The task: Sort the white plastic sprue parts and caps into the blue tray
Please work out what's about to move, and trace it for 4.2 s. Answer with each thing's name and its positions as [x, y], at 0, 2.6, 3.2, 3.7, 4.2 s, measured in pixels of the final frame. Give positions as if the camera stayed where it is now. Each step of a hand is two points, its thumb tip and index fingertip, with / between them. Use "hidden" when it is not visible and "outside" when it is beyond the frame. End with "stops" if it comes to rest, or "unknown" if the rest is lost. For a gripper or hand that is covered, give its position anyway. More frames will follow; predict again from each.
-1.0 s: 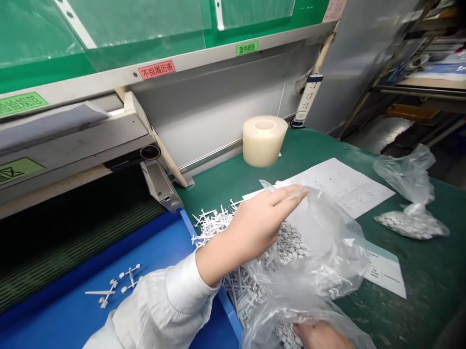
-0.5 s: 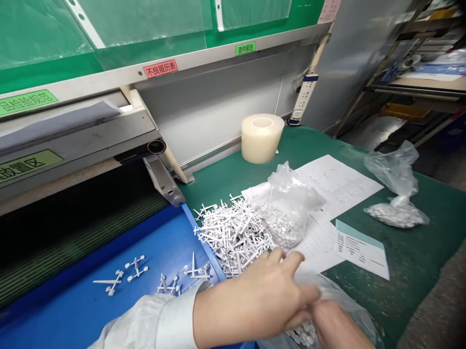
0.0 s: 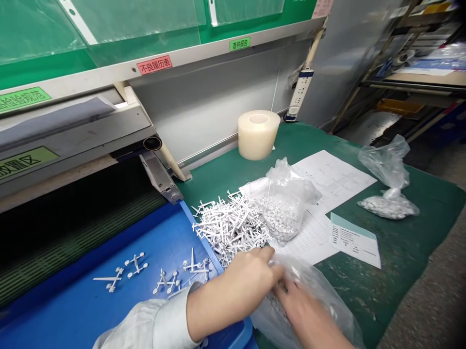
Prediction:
open clear bag of white caps: [306, 302] [312, 294] [303, 270] [286, 299] [286, 288]
handful of white plastic caps: hidden [304, 289] hidden hidden [293, 299]
left hand: [269, 275]/[277, 278] [270, 270]/[287, 249] [306, 322]/[299, 322] [254, 291]/[270, 285] [275, 280]/[279, 280]

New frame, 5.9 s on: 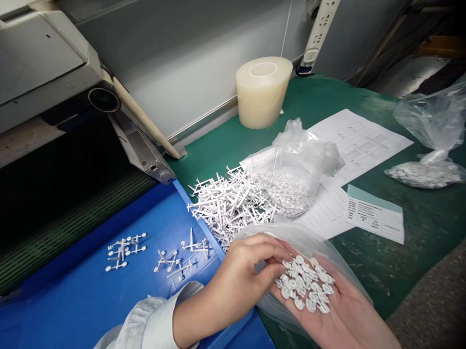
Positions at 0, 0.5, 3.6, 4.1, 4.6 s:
open clear bag of white caps: [299, 268] [297, 268] hidden hidden [277, 306]
left hand: [290, 266]/[302, 268] [286, 273]/[295, 273] [183, 254]/[184, 250] [194, 248]/[194, 248] unknown

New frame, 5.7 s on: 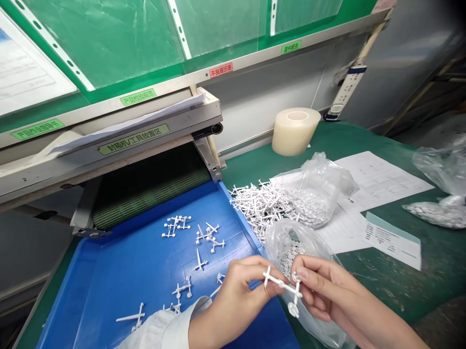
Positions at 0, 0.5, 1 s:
left hand: [289, 286]/[296, 292] [287, 285]/[295, 292] [283, 285]/[288, 297]
right hand: [289, 263]/[301, 288] [290, 269]/[303, 292] [297, 273]/[294, 279]

